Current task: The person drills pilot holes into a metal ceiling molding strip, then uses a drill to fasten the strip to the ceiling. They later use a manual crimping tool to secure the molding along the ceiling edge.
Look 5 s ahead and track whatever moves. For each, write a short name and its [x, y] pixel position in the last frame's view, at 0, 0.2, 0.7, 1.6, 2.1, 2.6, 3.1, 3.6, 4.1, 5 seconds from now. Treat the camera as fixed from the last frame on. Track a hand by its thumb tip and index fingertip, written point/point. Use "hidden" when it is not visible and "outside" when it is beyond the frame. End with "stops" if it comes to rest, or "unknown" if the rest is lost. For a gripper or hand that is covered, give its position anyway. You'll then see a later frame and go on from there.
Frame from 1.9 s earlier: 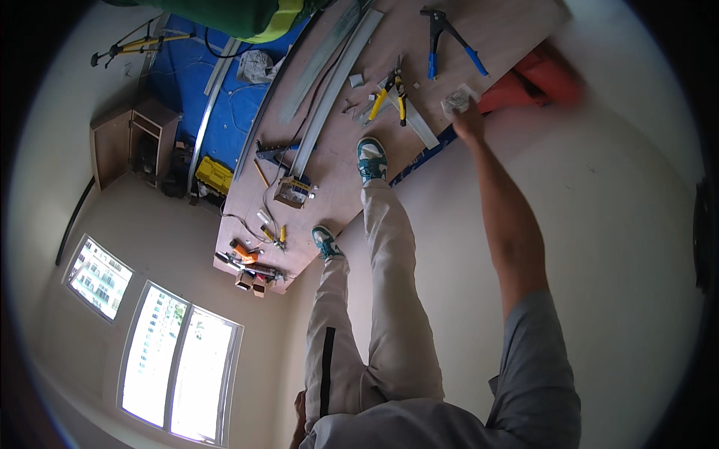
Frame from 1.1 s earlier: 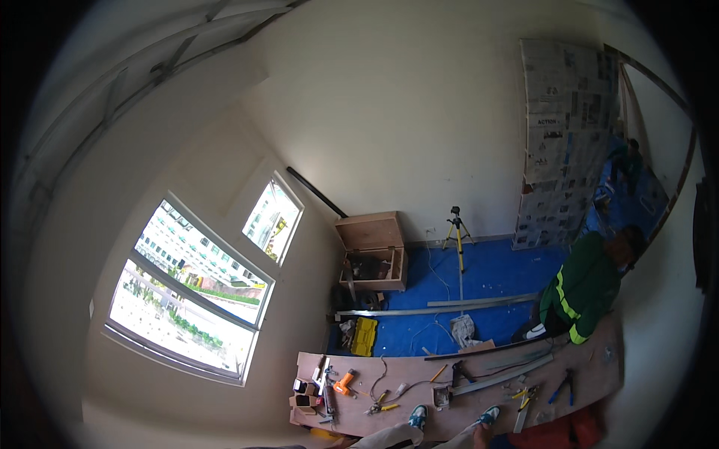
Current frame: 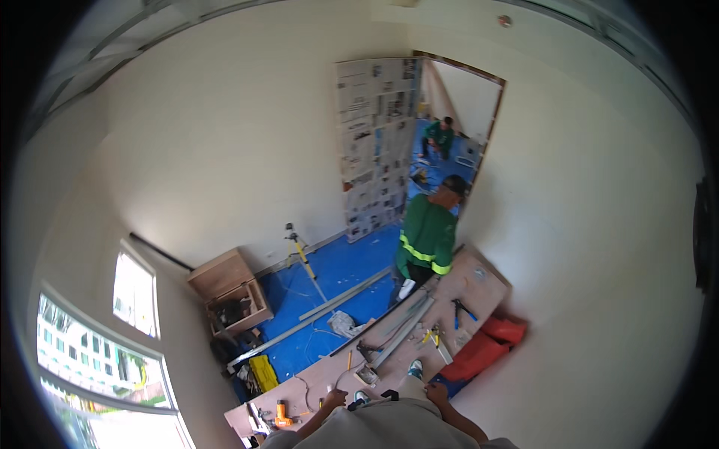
left hand: [347, 393]/[347, 395] [348, 400]/[346, 399] [350, 396]/[349, 396] [348, 401]/[347, 400] [349, 406]/[348, 406] [346, 403]/[346, 405] [347, 408]/[344, 410] [344, 407]/[341, 407] [344, 407]/[342, 409] [343, 398]/[345, 402]

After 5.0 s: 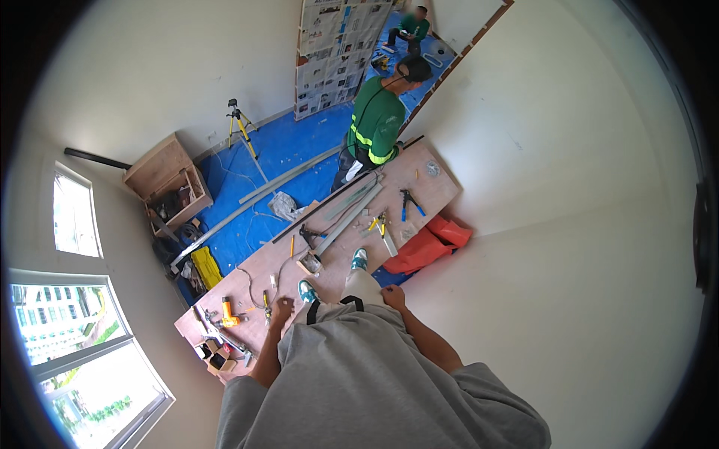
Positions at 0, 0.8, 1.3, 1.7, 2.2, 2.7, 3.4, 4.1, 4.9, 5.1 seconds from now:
left hand: [291, 298]/[293, 302] [426, 421]/[390, 427] [395, 342]/[370, 332] [281, 329]/[273, 328] [278, 347]/[277, 348] [255, 336]/[254, 337] [257, 358]/[258, 361] [208, 193]/[208, 192] [169, 217]/[169, 216] [132, 254]/[130, 258]
right hand: [380, 288]/[383, 288] [386, 291]/[389, 292] [384, 294]/[385, 294] [386, 291]/[390, 290] [378, 287]/[380, 286] [377, 278]/[383, 280] [323, 248]/[326, 251] [310, 193]/[312, 191] [270, 277]/[276, 283] [242, 295]/[251, 301]

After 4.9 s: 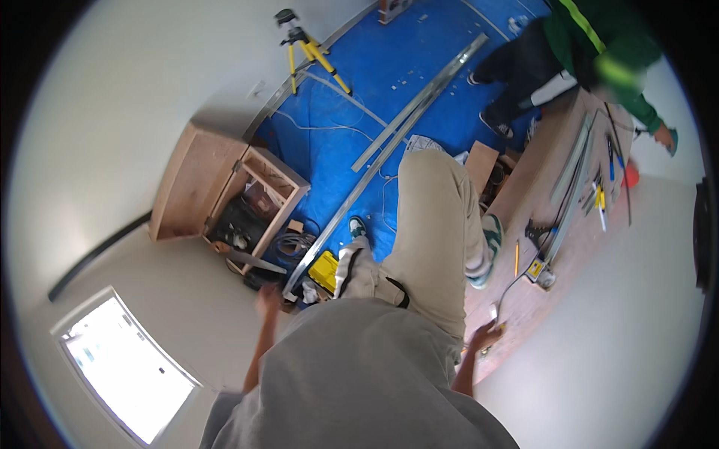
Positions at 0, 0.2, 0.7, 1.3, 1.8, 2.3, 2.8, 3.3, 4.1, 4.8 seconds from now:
left hand: [276, 286]/[272, 281] [235, 346]/[236, 350] [267, 260]/[269, 259] [194, 161]/[178, 164] [129, 82]/[115, 112] outside outside outside outside outside
right hand: [497, 317]/[506, 322] [436, 331]/[450, 333] [448, 184]/[455, 181] [380, 160]/[393, 160] [381, 171]/[380, 177] [484, 36]/[485, 39] outside outside outside outside

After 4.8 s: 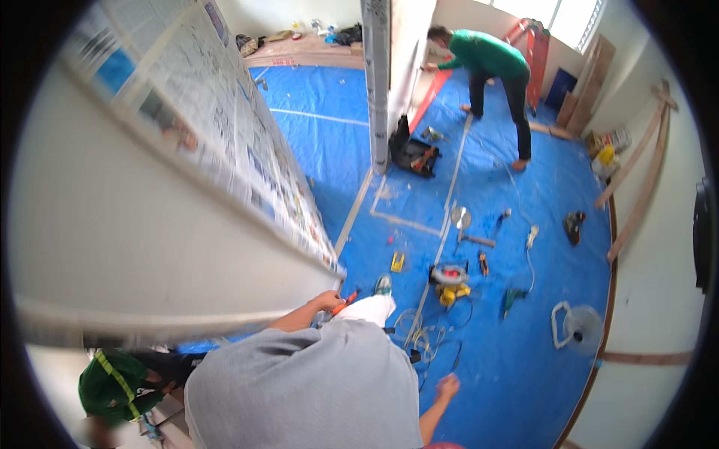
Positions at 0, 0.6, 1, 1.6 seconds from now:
left hand: [347, 299]/[339, 299] [346, 226]/[343, 221] [318, 161]/[312, 163] [300, 82]/[297, 85]
right hand: [450, 376]/[447, 377] [443, 234]/[447, 236] [351, 116]/[355, 116] [344, 69]/[351, 69]

